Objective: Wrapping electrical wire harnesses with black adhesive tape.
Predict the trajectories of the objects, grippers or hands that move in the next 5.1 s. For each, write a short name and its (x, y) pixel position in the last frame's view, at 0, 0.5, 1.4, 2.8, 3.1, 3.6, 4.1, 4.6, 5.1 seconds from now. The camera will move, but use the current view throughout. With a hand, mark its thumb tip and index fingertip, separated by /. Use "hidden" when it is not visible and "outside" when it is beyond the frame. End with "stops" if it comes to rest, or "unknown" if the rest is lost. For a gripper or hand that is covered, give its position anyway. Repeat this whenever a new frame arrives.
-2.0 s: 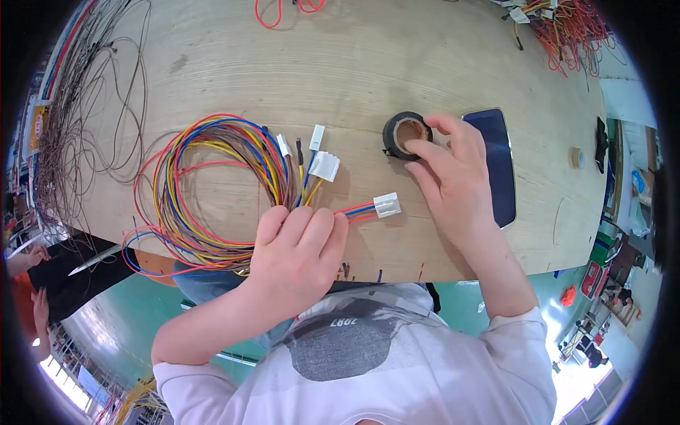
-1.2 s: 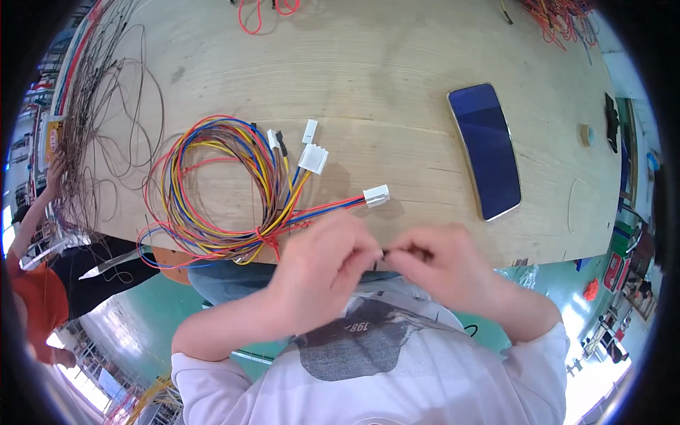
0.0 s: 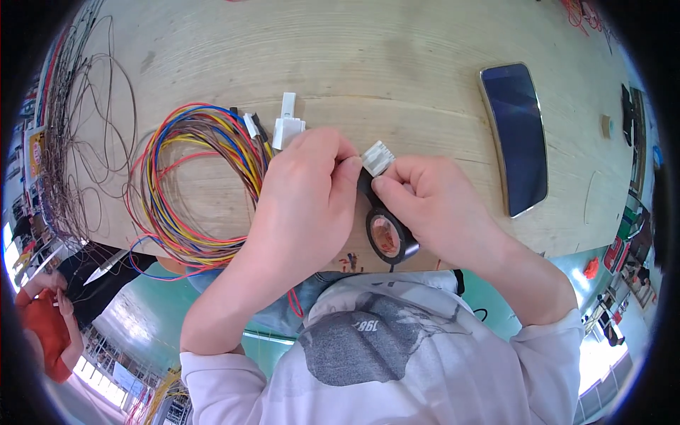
black adhesive tape roll: (391, 235) (392, 231) (391, 220) (398, 238) (399, 251) (363, 224) (344, 206) (264, 239) (312, 342)
coiled multicolored wire harness: (205, 186) (202, 186) (183, 202) (167, 248) (164, 258) (156, 261) (148, 264) (151, 257) (156, 255)
left hand: (349, 169)/(344, 167) (352, 163)/(347, 161) (361, 167)/(361, 163) (376, 220)/(352, 192) (388, 249)/(363, 213) (392, 250)/(363, 182) (373, 264)/(369, 157) (300, 313)/(335, 221) (358, 343)/(317, 299)
right hand: (384, 183)/(386, 209) (387, 180)/(390, 204) (394, 197)/(396, 206) (387, 223)/(385, 212) (401, 225)/(390, 208) (381, 237)/(393, 223) (385, 261)/(389, 239) (380, 263)/(385, 243) (368, 241)/(363, 222)

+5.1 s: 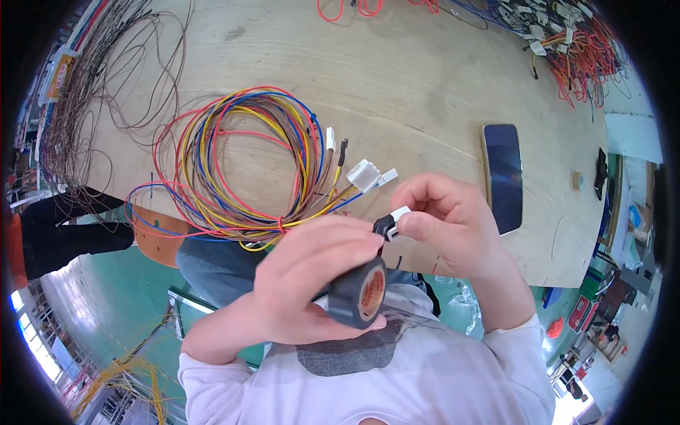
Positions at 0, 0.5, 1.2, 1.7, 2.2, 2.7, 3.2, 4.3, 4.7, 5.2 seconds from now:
black adhesive tape roll: (358, 293) (375, 291) (398, 272) (399, 273) (387, 239) (375, 205) (353, 191) (370, 288) (365, 257) (359, 221)
coiled multicolored wire harness: (250, 167) (251, 170) (250, 170) (249, 172) (236, 171) (244, 168) (244, 170) (243, 184) stops
left hand: (380, 316)/(378, 245) (383, 284)/(380, 255) (405, 270)/(394, 240) (394, 279)/(399, 245) (414, 266)/(394, 247) (393, 217)/(384, 198) (367, 246)/(371, 152) (373, 272)/(366, 249) (373, 248)/(364, 237) (376, 254)/(367, 245)
right hand: (400, 224)/(396, 212) (397, 202)/(390, 199) (398, 184)/(398, 188) (399, 188)/(399, 189) (392, 188)/(398, 186) (409, 196)/(406, 196) (387, 225)/(391, 206) (395, 246)/(385, 230) (390, 221)/(388, 213) (378, 222)/(384, 221)

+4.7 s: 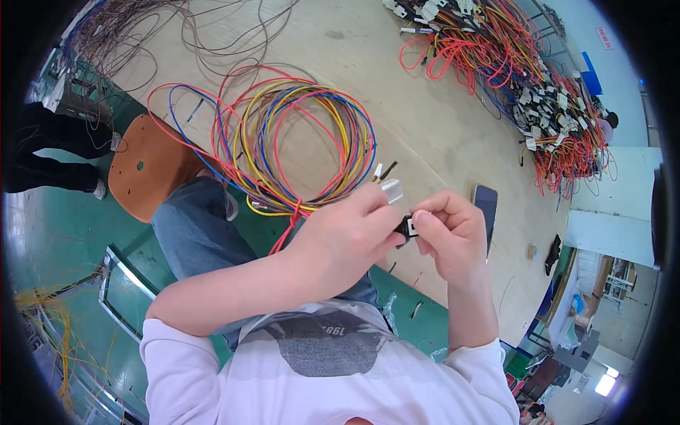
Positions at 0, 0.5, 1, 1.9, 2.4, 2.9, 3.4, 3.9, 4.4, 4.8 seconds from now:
black adhesive tape roll: (392, 241) (391, 214) (399, 202) (406, 224) (409, 171) (423, 236) (413, 174) (454, 243) (422, 232) (420, 190)
coiled multicolored wire harness: (303, 146) (306, 148) (309, 162) (303, 146) (316, 154) (315, 153) (311, 144) (325, 176) (321, 167) (314, 158)
left hand: (391, 241)/(392, 227) (394, 246)/(394, 234) (409, 238)/(413, 199) (412, 220)/(409, 202) (424, 192)/(416, 187) (433, 223)/(425, 215) (419, 212)/(418, 164) (461, 243)/(465, 210) (439, 234)/(423, 216) (413, 214)/(417, 162)
right hand: (416, 219)/(414, 214) (406, 218)/(409, 220) (412, 227)/(416, 222) (410, 186)/(413, 187) (440, 186)/(441, 187) (453, 193)/(457, 184) (417, 184)/(424, 174) (460, 203)/(462, 192) (443, 213)/(445, 214) (439, 218)/(444, 216)

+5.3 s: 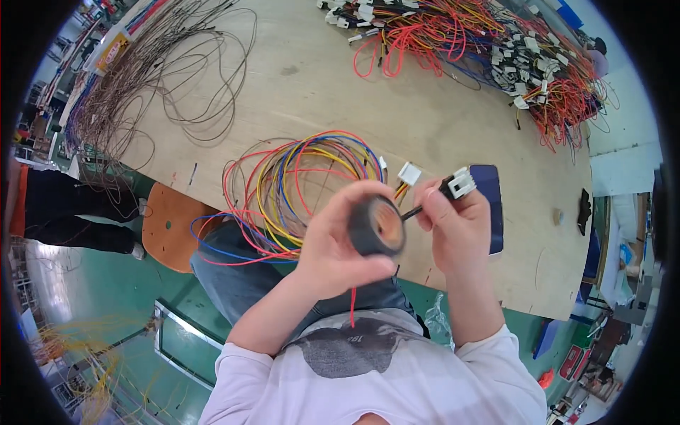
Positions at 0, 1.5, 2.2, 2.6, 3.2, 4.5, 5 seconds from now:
black adhesive tape roll: (377, 226) (396, 247) (396, 191) (421, 206) (399, 161) (351, 225) (376, 204)
coiled multicolored wire harness: (313, 191) (282, 192) (286, 188) (296, 192) (302, 176) (330, 200) (306, 197)
left hand: (391, 243)/(391, 192) (389, 227)/(402, 192) (421, 213)/(406, 183) (406, 179)/(411, 187) (444, 188)/(424, 167) (388, 257)/(369, 204) (398, 225)/(365, 167)
right hand: (430, 193)/(428, 199) (447, 166)/(452, 176) (419, 190)/(421, 188) (463, 142)/(457, 163) (437, 160)/(435, 152) (446, 184)/(442, 188) (424, 236)/(435, 226)

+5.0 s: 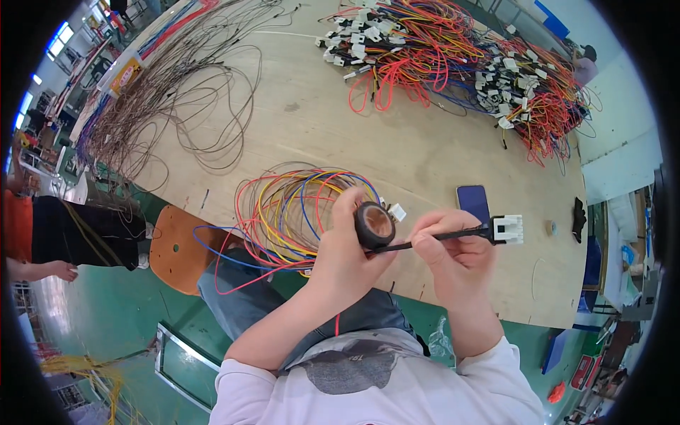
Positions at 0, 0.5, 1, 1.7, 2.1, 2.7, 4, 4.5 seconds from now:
black adhesive tape roll: (374, 225) (389, 303) (397, 250) (377, 215) (400, 247) (397, 212) (401, 264) (341, 247)
coiled multicolored wire harness: (313, 218) (331, 235) (307, 218) (292, 219) (297, 219) (301, 213) (308, 228) (333, 225)
left hand: (394, 244)/(363, 192) (410, 321)/(403, 278) (396, 250)/(388, 242) (397, 234)/(399, 206) (401, 252)/(403, 232) (414, 241)/(395, 187) (397, 311)/(388, 265) (371, 268)/(351, 221)
right hand: (414, 247)/(423, 237) (458, 206)/(451, 207) (410, 234)/(406, 230) (412, 228)/(418, 224) (430, 213)/(439, 214) (400, 218)/(400, 215) (427, 217)/(432, 215) (426, 226)/(430, 220)

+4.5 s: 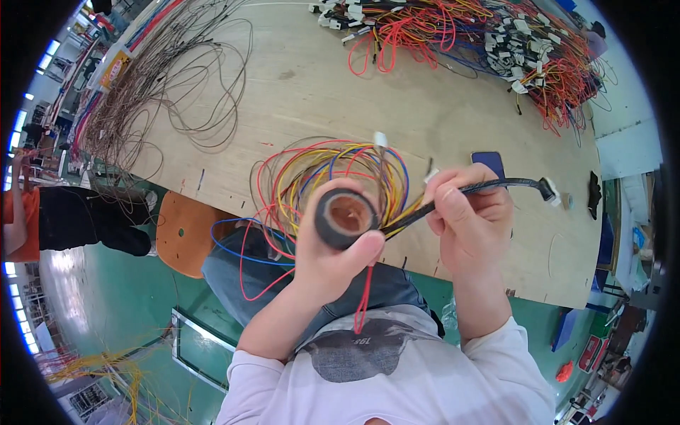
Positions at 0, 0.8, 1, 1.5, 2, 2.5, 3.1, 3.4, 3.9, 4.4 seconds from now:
black adhesive tape roll: (346, 218) (339, 271) (393, 231) (393, 244) (406, 203) (415, 171) (396, 118) (343, 137) (332, 149) (359, 125)
coiled multicolored wire harness: (335, 193) (333, 190) (328, 193) (328, 192) (327, 189) (264, 153) (261, 152) (264, 153) (256, 160) (266, 163)
left hand: (380, 241)/(357, 188) (388, 287)/(350, 233) (380, 239)/(369, 219) (377, 250)/(373, 241) (338, 241)/(334, 238) (303, 169)/(301, 162) (327, 168)/(319, 166) (316, 171)/(316, 168) (298, 171)/(304, 169) (282, 166)/(289, 169)
right hand: (443, 193)/(447, 186) (433, 177)/(430, 182) (425, 177)/(428, 178) (381, 258)/(378, 230) (461, 244)/(460, 240) (411, 183)/(415, 169) (379, 130)/(390, 114) (338, 144)/(339, 130) (319, 163)/(325, 142) (344, 128)/(355, 115)

